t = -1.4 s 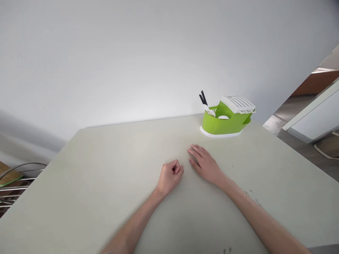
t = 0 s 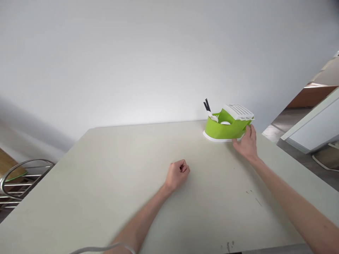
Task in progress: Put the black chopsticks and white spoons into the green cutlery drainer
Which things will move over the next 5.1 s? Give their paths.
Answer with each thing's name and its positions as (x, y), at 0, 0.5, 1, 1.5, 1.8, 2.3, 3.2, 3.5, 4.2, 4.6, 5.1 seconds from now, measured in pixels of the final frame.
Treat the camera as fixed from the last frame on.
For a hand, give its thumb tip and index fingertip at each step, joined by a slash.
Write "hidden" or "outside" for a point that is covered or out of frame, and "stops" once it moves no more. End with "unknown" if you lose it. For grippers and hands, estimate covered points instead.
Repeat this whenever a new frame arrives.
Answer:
green cutlery drainer: (228, 127) (219, 129) (191, 140) (186, 142) (184, 143) (187, 145) stops
bunch of black chopsticks: (207, 106) (207, 106) (207, 106) (207, 106) (207, 106) (207, 106) (207, 106) (207, 106) (186, 124) (190, 122) (194, 125)
left hand: (187, 170)/(180, 171) (186, 171)/(181, 172) (188, 173)/(183, 174) (189, 172)/(183, 173) (189, 171)/(183, 173) (189, 171)/(183, 173) (156, 146)/(150, 151) (147, 110)/(148, 117) (173, 111)/(168, 115) (174, 106)/(170, 110) (178, 109)/(177, 113)
right hand: (232, 138)/(243, 127) (225, 144)/(230, 133) (199, 157)/(202, 140) (196, 161)/(197, 143) (196, 161)/(196, 142) (198, 160)/(196, 144) (199, 161)/(197, 146) stops

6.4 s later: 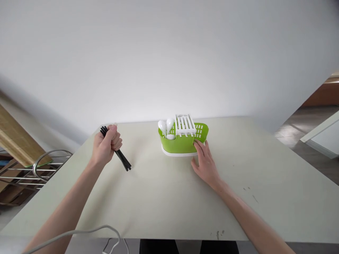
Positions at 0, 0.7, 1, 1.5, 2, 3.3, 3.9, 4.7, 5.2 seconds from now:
bunch of black chopsticks: (117, 149) (117, 153) (111, 171) (107, 185) hidden (119, 184) stops
white spoon: (171, 137) (171, 137) (171, 137) (171, 137) (171, 137) hidden (129, 179) (149, 173) (149, 173)
pair of white spoons: (166, 127) (166, 127) (166, 127) (166, 127) (166, 127) (166, 127) (166, 127) (166, 126) (160, 121)
left hand: (118, 126)/(109, 140) (120, 135)/(113, 148) (125, 148)/(125, 153) (121, 163)/(122, 156) (141, 147)/(137, 134) (134, 155)/(129, 159) (141, 154)/(134, 156) (170, 117)/(165, 123) (152, 102)/(149, 111)

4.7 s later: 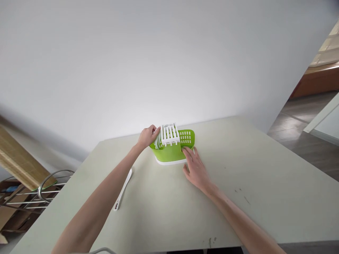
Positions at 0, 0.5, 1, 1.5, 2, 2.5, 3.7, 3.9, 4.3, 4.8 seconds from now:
green cutlery drainer: (171, 149) (171, 149) (171, 149) (171, 149) (171, 149) (171, 149) (171, 149) (171, 149) (174, 148) (154, 148)
pair of white spoons: (157, 138) (151, 134) (124, 149) (127, 187) (124, 193) (124, 202) (131, 194) stops
left hand: (160, 128)/(156, 134) (142, 117)/(140, 126) (127, 131)/(123, 139) (144, 164)/(133, 169) (141, 170)/(135, 174) (144, 170)/(138, 170) (157, 171)/(151, 166) (164, 156)/(161, 148) (180, 146)/(180, 134) (158, 142)/(153, 134)

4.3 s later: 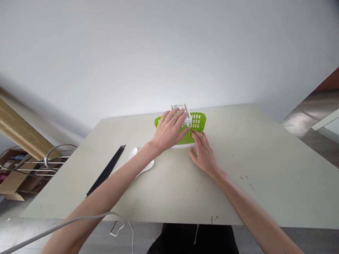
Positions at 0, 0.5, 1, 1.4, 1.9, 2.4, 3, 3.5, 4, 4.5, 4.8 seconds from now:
green cutlery drainer: (181, 130) (159, 128) (130, 123) stops
left hand: (189, 128)/(190, 115) (164, 121)/(160, 112) (131, 119)/(128, 109) (184, 153)/(185, 145) (196, 156)/(195, 156) stops
right hand: (193, 148)/(191, 131) (192, 150)/(192, 132) (192, 150)/(192, 136) (193, 149)/(193, 139) (194, 154)/(191, 150) (195, 155)/(190, 152) stops

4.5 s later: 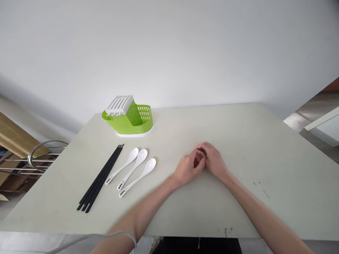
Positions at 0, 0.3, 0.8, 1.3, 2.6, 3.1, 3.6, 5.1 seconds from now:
bunch of black chopsticks: (100, 179) (100, 179) (100, 179) hidden (101, 176) hidden hidden (174, 162)
left hand: (204, 160)/(204, 160) (204, 160)/(204, 160) (204, 161)/(204, 160) (136, 154)/(134, 152) (105, 174)/(98, 174) unknown
right hand: (202, 156)/(197, 154) (202, 156)/(197, 153) (201, 156)/(196, 154) (198, 152)/(195, 154) (198, 152)/(195, 154) (198, 152)/(195, 154) (198, 153)/(195, 154) (204, 147)/(201, 146)

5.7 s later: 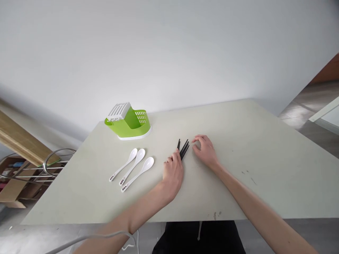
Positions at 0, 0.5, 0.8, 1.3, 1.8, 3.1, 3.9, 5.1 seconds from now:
white spoon: (125, 164) (125, 164) (125, 164) (127, 160) (130, 162) (201, 155) (211, 156) (213, 164)
pair of white spoons: (137, 170) (137, 170) (137, 170) (137, 167) (138, 162) (207, 153) (218, 155) (219, 163)
left hand: (175, 165)/(179, 151) (154, 149)/(150, 140) (141, 164)/(133, 152) (137, 179)/(129, 157) (128, 174)/(130, 160) (188, 169)/(194, 167) (208, 174)/(211, 166) (124, 111)/(119, 110)
right hand: (196, 146)/(193, 143) (197, 144)/(194, 141) (198, 143)/(196, 139) (199, 143)/(197, 139) (213, 150)/(213, 147) (239, 171)/(235, 172) stops

